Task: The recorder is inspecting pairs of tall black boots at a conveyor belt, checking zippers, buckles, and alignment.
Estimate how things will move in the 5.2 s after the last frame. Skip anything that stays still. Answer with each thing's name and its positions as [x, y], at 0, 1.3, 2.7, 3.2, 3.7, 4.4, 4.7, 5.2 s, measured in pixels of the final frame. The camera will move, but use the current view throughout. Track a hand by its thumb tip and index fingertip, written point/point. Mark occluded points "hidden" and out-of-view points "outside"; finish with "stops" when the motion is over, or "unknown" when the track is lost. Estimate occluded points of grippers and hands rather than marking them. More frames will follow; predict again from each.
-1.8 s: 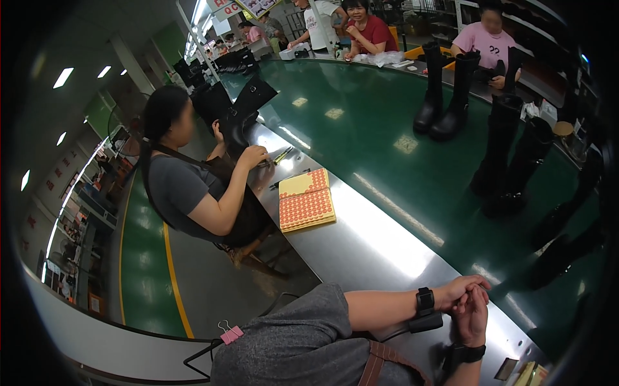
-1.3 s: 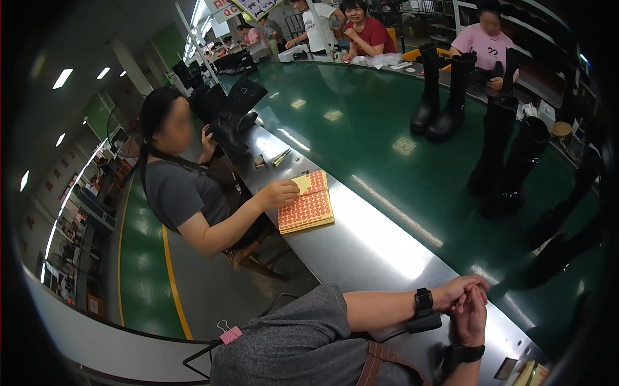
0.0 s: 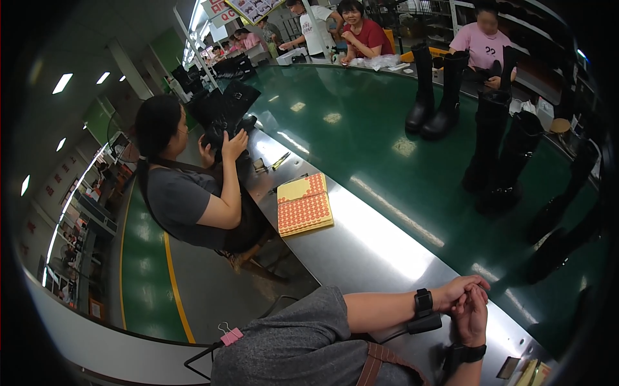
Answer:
pair of black buckled boots: [501, 153] [501, 153] [495, 152] [425, 138] [416, 143] [227, 146] stops
tall black quilted boot: [556, 206] [556, 206] [556, 206] [556, 206] [556, 206] [591, 213] [590, 241] hidden
tall black quilted boot: [561, 251] [561, 251] [561, 251] [561, 251] [561, 251] [581, 235] [582, 235] [537, 338]
left hand: [478, 276]/[486, 287] [480, 280]/[487, 292] [490, 170]/[474, 156] [423, 159]/[407, 150] [430, 196]/[413, 179] [559, 227]/[552, 178] [557, 217]/[553, 204] [529, 296]/[527, 286]
right hand: [476, 288]/[468, 287] [478, 289]/[470, 287] [466, 287]/[459, 288] [467, 285]/[459, 287] [483, 290]/[475, 292] [486, 296]/[480, 296] [497, 293]/[504, 286] [483, 312]/[518, 288]

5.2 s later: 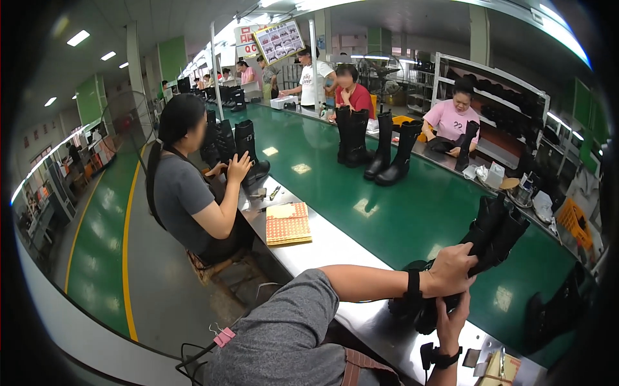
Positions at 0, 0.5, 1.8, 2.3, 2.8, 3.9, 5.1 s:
tall black quilted boot: [459, 251] [444, 257] [428, 253] [427, 254] [427, 252] [424, 248] [432, 247]
tall black quilted boot: [479, 265] [476, 298] [491, 321] hidden hidden [488, 317] [497, 304]
left hand: [473, 275]/[469, 267] [433, 302]/[444, 289] [404, 308]/[407, 278] [403, 311]/[404, 280] [404, 308]/[406, 278] [400, 306]/[399, 275] [415, 224]/[413, 221]
right hand: [439, 299]/[465, 280] [441, 324]/[458, 314] [460, 337]/[465, 339] unknown

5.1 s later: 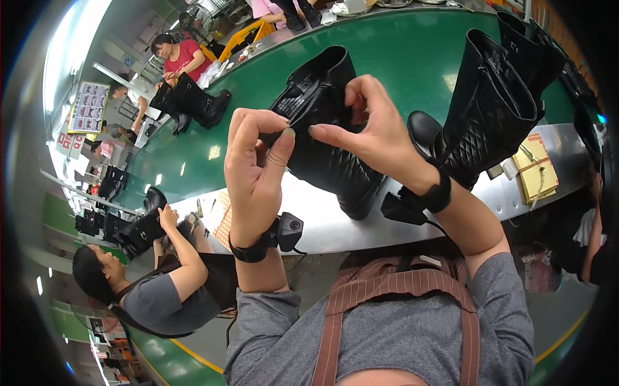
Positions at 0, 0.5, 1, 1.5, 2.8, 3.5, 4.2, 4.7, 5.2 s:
tall black quilted boot: [331, 140] [324, 135] [332, 137] [326, 134] [333, 163] [314, 163] [471, 195] [423, 102] [345, 97]
tall black quilted boot: [479, 121] [479, 121] [479, 121] [487, 123] [464, 148] [479, 160] [453, 111] [482, 122] [433, 86]
left hand: [289, 131]/[283, 130] [273, 129]/[269, 131] [301, 148]/[226, 118] [374, 213]/[358, 184] [359, 182]/[378, 168] [389, 194]/[388, 181] [382, 162]/[363, 130] [350, 154]/[376, 144] [325, 163]/[346, 148]
right hand: [322, 130]/[355, 103] [322, 129]/[344, 107] [417, 196]/[442, 196] [453, 187]/[467, 164] [450, 172]/[429, 161] [418, 183]/[418, 161] [458, 142]/[435, 140] [470, 150]/[444, 143] [467, 149]/[446, 140]

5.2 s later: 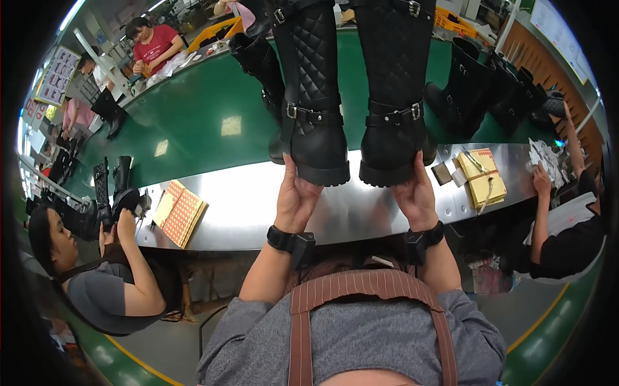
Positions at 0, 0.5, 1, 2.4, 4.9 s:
tall black quilted boot: [311, 96] [314, 102] [312, 87] [372, 132] [351, 29]
tall black quilted boot: [395, 96] [390, 101] [397, 89] [429, 141] [334, 29]
left hand: [284, 156]/[305, 145] [287, 154]/[307, 143] [297, 166]/[303, 150] [337, 162]/[350, 162] [278, 157]/[284, 156]
right hand: [421, 154]/[400, 146] [416, 150]/[397, 146] [413, 164]/[397, 156] [409, 192]/[401, 161] [343, 16]/outside

